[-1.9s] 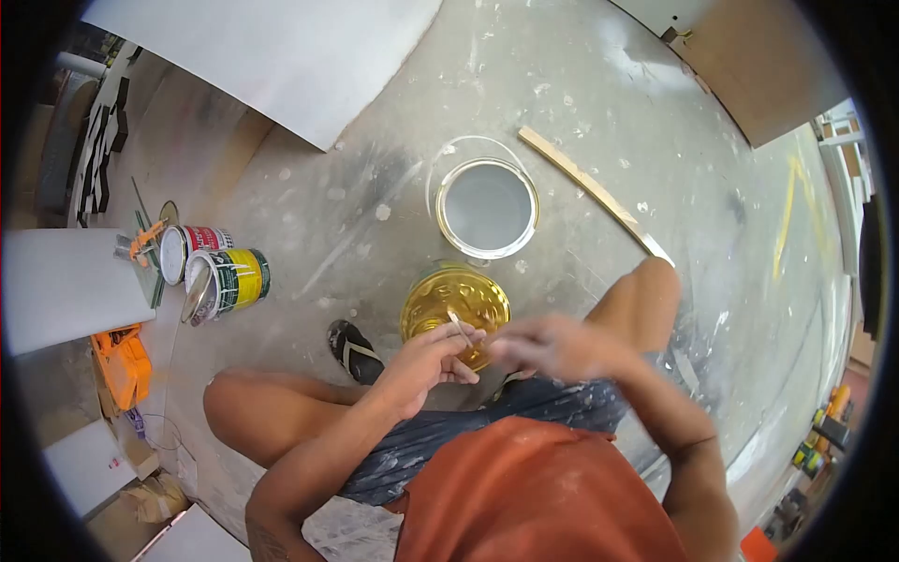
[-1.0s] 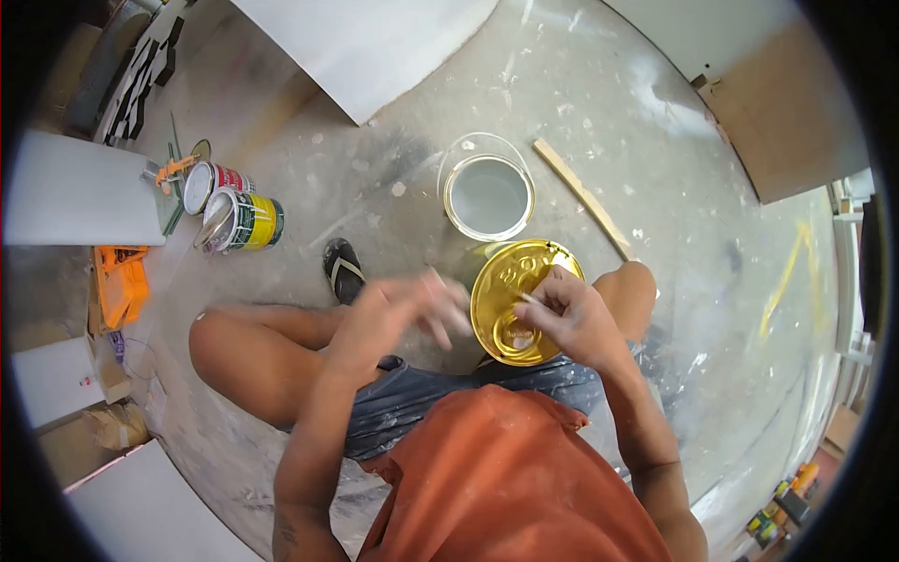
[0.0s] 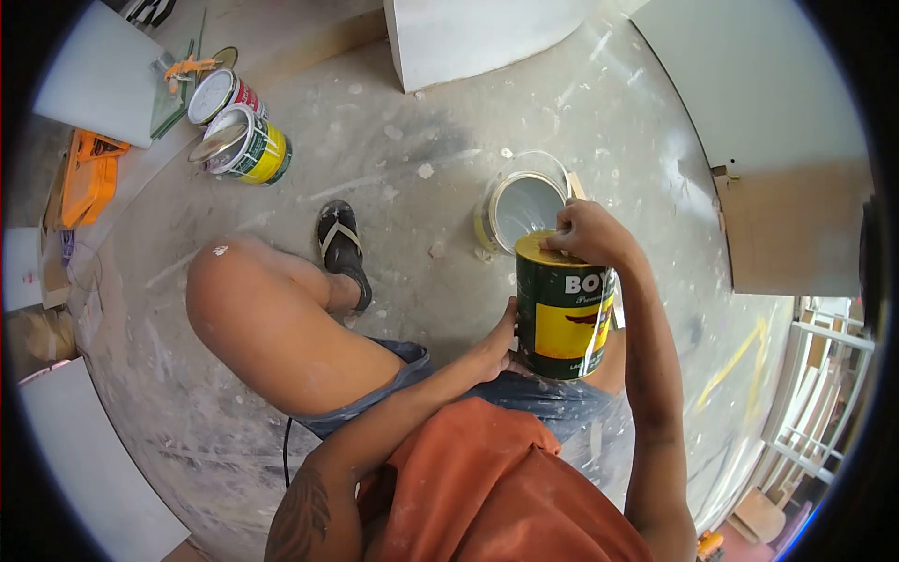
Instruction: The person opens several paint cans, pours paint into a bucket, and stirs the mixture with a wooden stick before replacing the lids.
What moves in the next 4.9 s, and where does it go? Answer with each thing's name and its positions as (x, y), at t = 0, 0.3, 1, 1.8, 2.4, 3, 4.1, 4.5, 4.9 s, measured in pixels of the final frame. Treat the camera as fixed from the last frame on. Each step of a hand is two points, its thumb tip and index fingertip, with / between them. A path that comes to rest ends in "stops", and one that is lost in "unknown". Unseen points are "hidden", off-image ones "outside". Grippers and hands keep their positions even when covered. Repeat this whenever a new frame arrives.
left hand: (515, 299)/(531, 314) (517, 294)/(538, 319) (526, 298)/(553, 326) (526, 292)/(571, 312) (527, 296)/(571, 313) (535, 299)/(575, 314) (531, 299)/(568, 315) stops
right hand: (548, 245)/(568, 240) (544, 233)/(561, 225) (550, 235)/(567, 226) (540, 231)/(554, 219) stops

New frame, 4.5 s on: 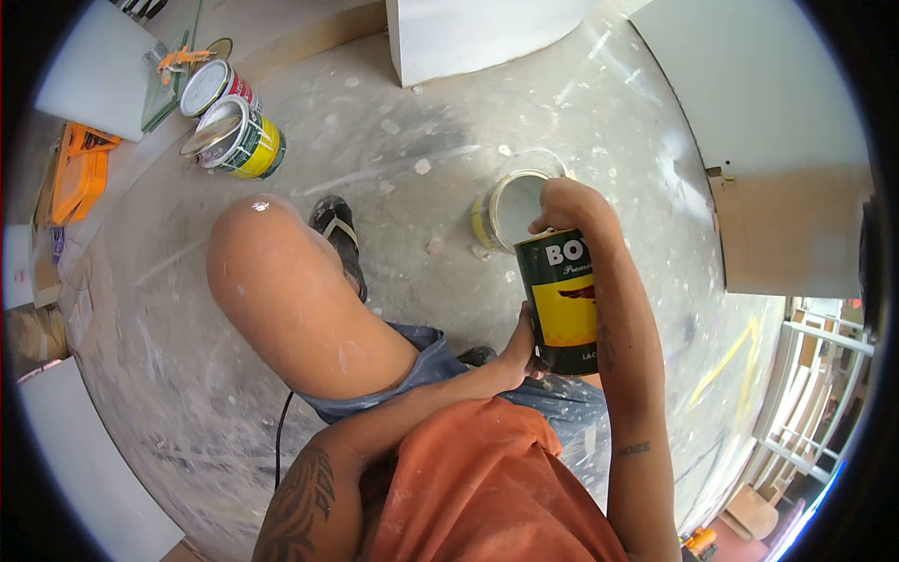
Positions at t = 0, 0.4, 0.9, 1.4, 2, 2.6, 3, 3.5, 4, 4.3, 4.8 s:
green and yellow Boysen can with gold top: (560, 302) (558, 302) (560, 311) (525, 308) (352, 161) (308, 106) stops
long wooden stirring stick: (600, 240) (600, 240) (600, 240) (600, 240) (600, 240) (600, 240) (588, 248) (701, 248) (614, 223) (627, 198) (634, 202)
left hand: (532, 298)/(573, 313) (529, 300)/(571, 317) (525, 311)/(550, 326) (484, 306)/(492, 308) (382, 329)/(378, 316) (439, 329)/(438, 316) (427, 372)/(425, 361) (439, 310)/(439, 299) (438, 329)/(440, 316) stops
right hand: (539, 232)/(552, 217) (537, 234)/(549, 216) (554, 250)/(571, 242) (529, 323)/(545, 318) (317, 152)/(340, 145) (540, 111)/(546, 92) (589, 260)/(601, 247) (738, 238)/(733, 231) (543, 207)/(549, 199) (554, 201)/(560, 197) (563, 207)/(568, 206)

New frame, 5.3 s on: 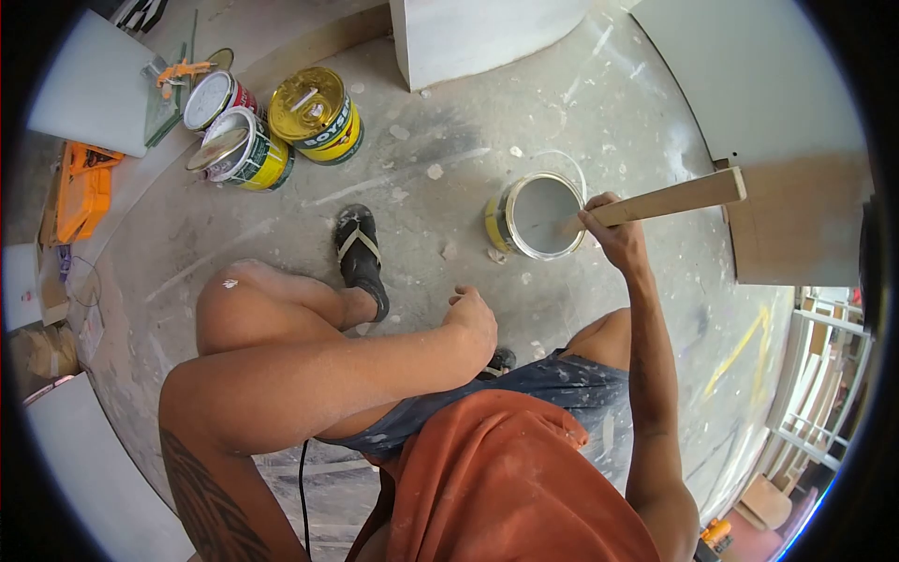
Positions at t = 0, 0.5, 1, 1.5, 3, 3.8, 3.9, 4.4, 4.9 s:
long wooden stirring stick: (655, 204) (654, 203) (658, 202) (652, 199) (659, 204) (657, 200) (636, 223) (640, 227) (645, 212)
left hand: (466, 346)/(468, 329) (466, 345)/(468, 330) (464, 355)/(463, 341) (464, 354)/(465, 340) (463, 354)/(463, 340) (461, 360)/(462, 347) (460, 360)/(462, 345) stops
right hand: (582, 217)/(588, 215) (582, 216)/(588, 214) (585, 218)/(590, 216) (586, 202)/(593, 200) (587, 220)/(593, 215) (587, 206)/(592, 204) (566, 213)/(573, 209) (575, 239)/(578, 233) (582, 209)/(586, 205)

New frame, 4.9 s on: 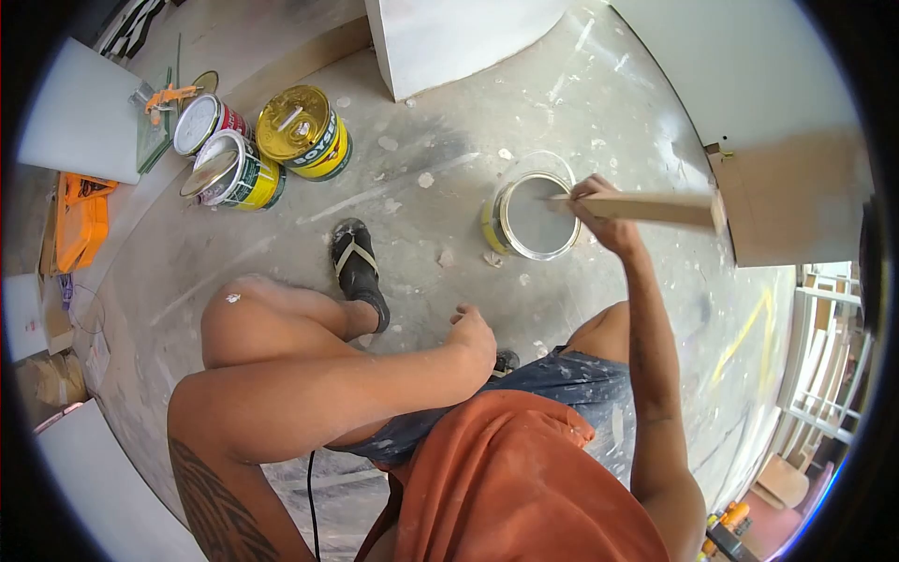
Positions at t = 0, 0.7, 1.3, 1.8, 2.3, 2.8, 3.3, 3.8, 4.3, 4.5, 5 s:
long wooden stirring stick: (635, 207) (630, 214) (644, 196) (631, 218) (639, 219) (622, 176) (634, 193) (613, 240) (629, 214) (635, 209) (642, 211)
right hand: (572, 209)/(576, 204) (569, 208)/(574, 204) (577, 218)/(580, 215) (554, 212)/(560, 207) (581, 248)/(577, 237) (551, 207)/(550, 193) (568, 224)/(569, 217) (555, 214)/(559, 204) (559, 206)/(566, 199) (569, 225)/(572, 217) (582, 241)/(579, 229)

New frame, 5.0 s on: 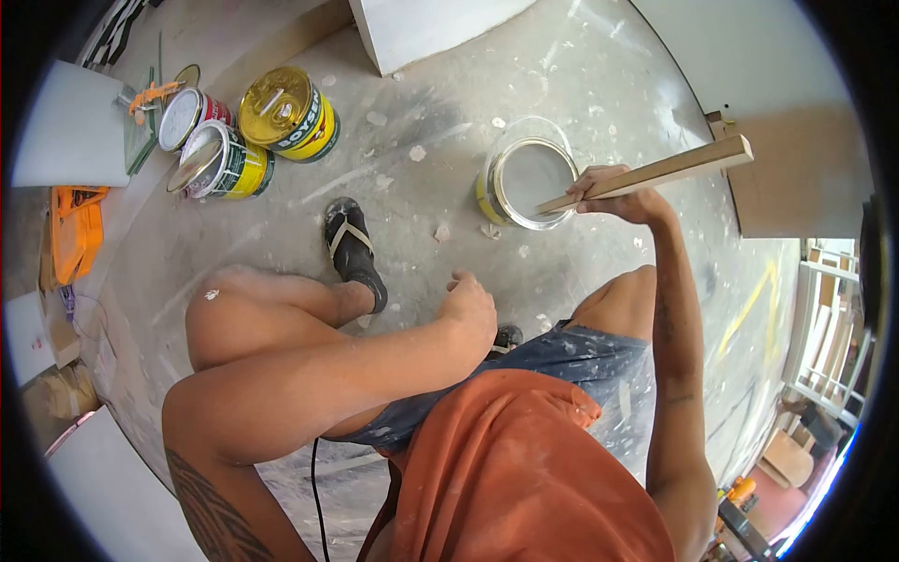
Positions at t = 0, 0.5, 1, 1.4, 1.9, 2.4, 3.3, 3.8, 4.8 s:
long wooden stirring stick: (645, 177) (622, 146) (628, 155) (634, 199) (631, 173) (635, 181) (648, 159) (629, 189) (631, 180)
right hand: (582, 209)/(579, 197) (550, 166)/(552, 154) (562, 172)/(564, 168) (565, 177)/(573, 170) (562, 171)/(571, 162) (560, 176)/(566, 169) (577, 176)/(581, 172) (555, 178)/(560, 174) (563, 191)/(568, 187)

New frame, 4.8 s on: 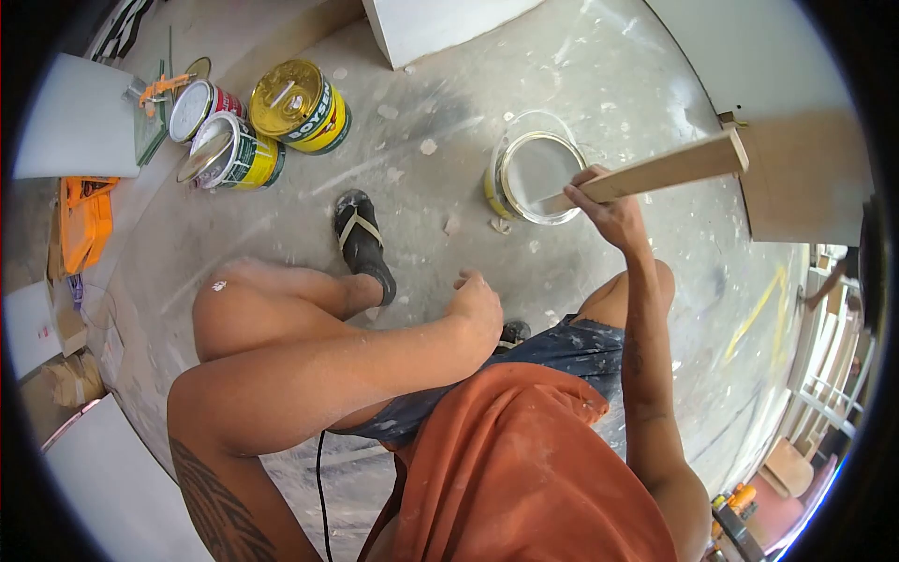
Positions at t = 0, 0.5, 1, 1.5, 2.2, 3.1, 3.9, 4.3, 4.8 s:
long wooden stirring stick: (641, 177) (630, 152) (647, 146) (599, 279) (591, 293) (591, 293) (660, 156) (642, 149) (663, 148)
left hand: (471, 330)/(472, 312) (471, 328)/(471, 313) (464, 327)/(468, 308) (468, 322)/(467, 310) (480, 317)/(479, 307) (504, 307)/(502, 300) (481, 319)/(479, 307) stops
right hand: (572, 186)/(578, 183) (565, 174)/(574, 175) (583, 167)/(587, 166) (602, 239)/(581, 227) (706, 213)/(705, 225) (649, 315)/(629, 338) (599, 151)/(600, 176) (587, 146)/(590, 172) (603, 132)/(604, 156)

